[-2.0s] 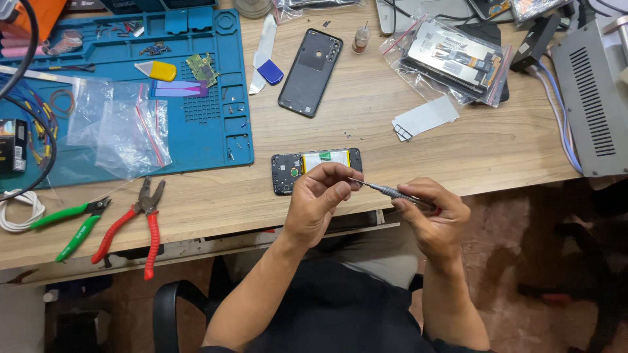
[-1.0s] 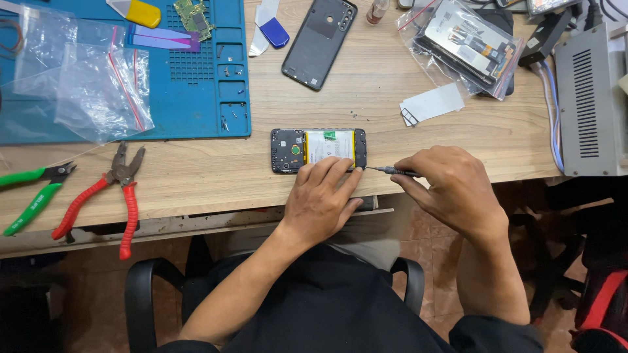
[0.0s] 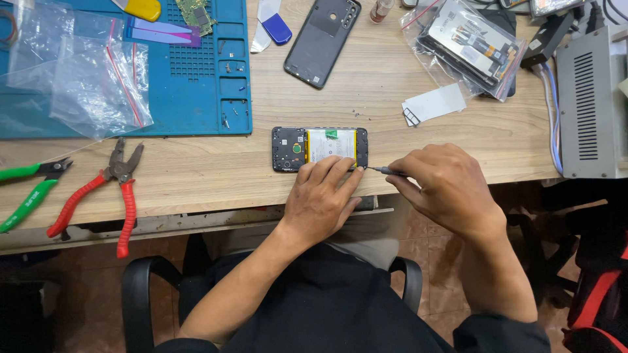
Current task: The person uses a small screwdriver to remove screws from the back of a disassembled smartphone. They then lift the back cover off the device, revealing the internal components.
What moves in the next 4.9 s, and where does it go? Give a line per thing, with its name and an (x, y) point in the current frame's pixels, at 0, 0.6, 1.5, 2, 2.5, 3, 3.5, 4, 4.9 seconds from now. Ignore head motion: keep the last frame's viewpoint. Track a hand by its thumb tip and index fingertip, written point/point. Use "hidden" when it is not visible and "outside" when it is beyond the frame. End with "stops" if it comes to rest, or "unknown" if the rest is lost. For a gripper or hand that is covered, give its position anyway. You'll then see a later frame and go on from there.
small precision screwdriver: (400, 173) (409, 175) (419, 180) (435, 192) (432, 190) (415, 166) (389, 156) (383, 153) (383, 148)
left hand: (358, 198)/(362, 170) (356, 184)/(353, 169) (361, 182)/(355, 166) (369, 178)/(368, 174) (368, 176)/(365, 173) (376, 198)/(369, 180) (367, 195)/(361, 177) stops
right hand: (394, 172)/(396, 170) (408, 176)/(408, 171) (414, 183)/(417, 178) (431, 192)/(433, 190) (426, 194)/(429, 190) (412, 164)/(412, 160) (387, 155)/(389, 153) (372, 159)/(378, 147) (380, 151)/(387, 144)

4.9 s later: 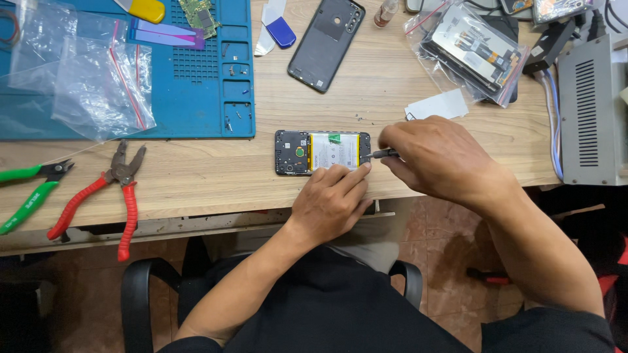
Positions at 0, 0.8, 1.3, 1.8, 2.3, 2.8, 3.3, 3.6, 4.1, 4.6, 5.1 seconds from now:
small precision screwdriver: (389, 152) (390, 151) (381, 152) (413, 138) (404, 129) (414, 124) (413, 131) (422, 139) (430, 157) (435, 167) (436, 168)
left hand: (369, 199)/(363, 184) (369, 198)/(365, 182) (371, 197)/(362, 184) (379, 192)/(369, 172) (384, 156)/(363, 117) (373, 141)/(356, 115) (353, 118)/(353, 117) (357, 117)/(353, 106) (382, 127)/(383, 132) (387, 133)/(387, 144) (391, 136)/(391, 144)
right hand: (385, 155)/(393, 148) (387, 155)/(403, 148) (375, 161)/(395, 150) (404, 137)/(408, 131) (398, 129)/(402, 124) (408, 125)/(414, 121) (404, 130)/(410, 124) (413, 139)/(420, 131) (424, 156)/(434, 148) (428, 167)/(440, 159) (427, 168)/(440, 160)

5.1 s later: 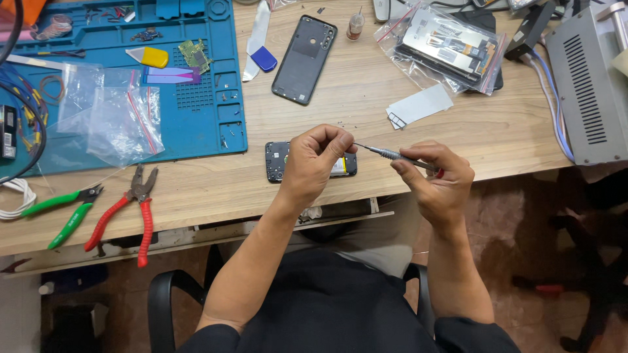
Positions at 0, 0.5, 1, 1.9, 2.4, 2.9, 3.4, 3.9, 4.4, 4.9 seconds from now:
small precision screwdriver: (400, 158) (396, 156) (393, 151) (375, 154) (367, 149) (370, 147) (369, 147) (367, 150) (374, 139) (366, 120)
left hand: (350, 133)/(354, 141) (345, 134)/(351, 141) (338, 164)/(338, 150) (347, 183)/(345, 167) stops
right hand: (392, 159)/(404, 150) (385, 158)/(397, 149) (383, 153)/(391, 143) (371, 154)/(371, 148) (361, 148)/(383, 144) (362, 149)/(381, 145) (368, 155)/(372, 140) (362, 155)/(367, 144) (367, 142)/(372, 135) (364, 123)/(362, 116)

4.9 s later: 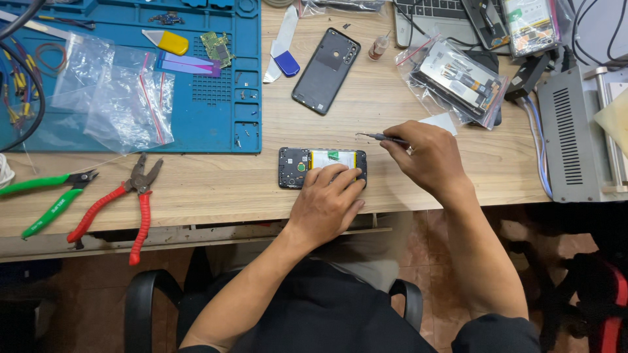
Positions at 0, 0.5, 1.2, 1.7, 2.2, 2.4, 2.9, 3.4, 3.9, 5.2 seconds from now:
small precision screwdriver: (388, 138) (393, 142) (416, 151) (412, 162) (410, 166) (412, 167) (412, 167) (399, 164) (391, 161) (387, 152)
left hand: (361, 202)/(363, 183) (379, 163)/(358, 132) (370, 142)/(365, 129) (358, 136)/(365, 141) (349, 138)/(355, 151) (355, 147)/(360, 148) (358, 144)/(361, 144) (365, 184)/(358, 168) (365, 197)/(364, 181) (362, 196)/(361, 181)
right hand: (385, 141)/(385, 135) (389, 144)/(389, 137) (407, 151)/(409, 144) (405, 162)/(408, 153) (402, 167)/(405, 160) (401, 167)/(406, 159) (399, 168)/(406, 160) (398, 163)/(399, 156) (388, 162)/(389, 155) (380, 158)/(389, 144)

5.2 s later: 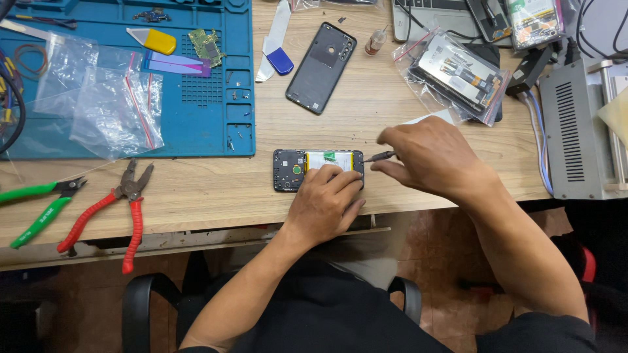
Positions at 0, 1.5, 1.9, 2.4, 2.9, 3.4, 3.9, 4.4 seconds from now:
small precision screwdriver: (387, 155) (368, 148) (395, 162) (400, 171) (406, 175) (422, 187) (401, 187) (397, 183)
left hand: (361, 200)/(360, 184) (363, 201)/(361, 187) (327, 164)/(329, 149) (343, 160)/(347, 157) (351, 161)/(355, 159) (350, 199)/(353, 164) (346, 183)/(346, 155) (346, 183)/(345, 155)
right hand: (379, 161)/(389, 146) (365, 149)/(366, 146) (392, 163)/(397, 155) (396, 173)/(402, 163) (395, 175)/(407, 166) (413, 185)/(418, 180) (400, 190)/(400, 185) (395, 185)/(394, 181)

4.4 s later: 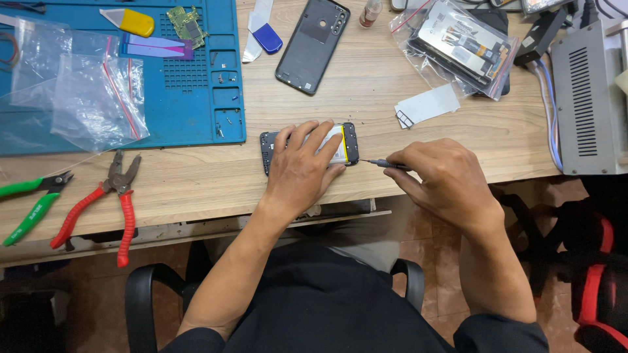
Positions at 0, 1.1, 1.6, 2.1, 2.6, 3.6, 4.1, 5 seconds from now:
small precision screwdriver: (394, 165) (377, 161) (377, 155) (379, 154) (378, 152) (376, 155) (385, 154) (426, 165)
left hand: (342, 167)/(339, 137) (342, 168)/(339, 138) (341, 169)/(339, 137) (342, 168)/(339, 138) (342, 168)/(339, 138) (342, 168)/(339, 138) (342, 168)/(339, 137) (369, 158)/(366, 158)
right hand: (392, 167)/(392, 162) (375, 162)/(383, 162) (370, 162)/(386, 152) (374, 153)/(397, 154) (377, 157)/(381, 144) (373, 156)/(383, 152) (382, 156)/(387, 154) (417, 165)/(422, 156)

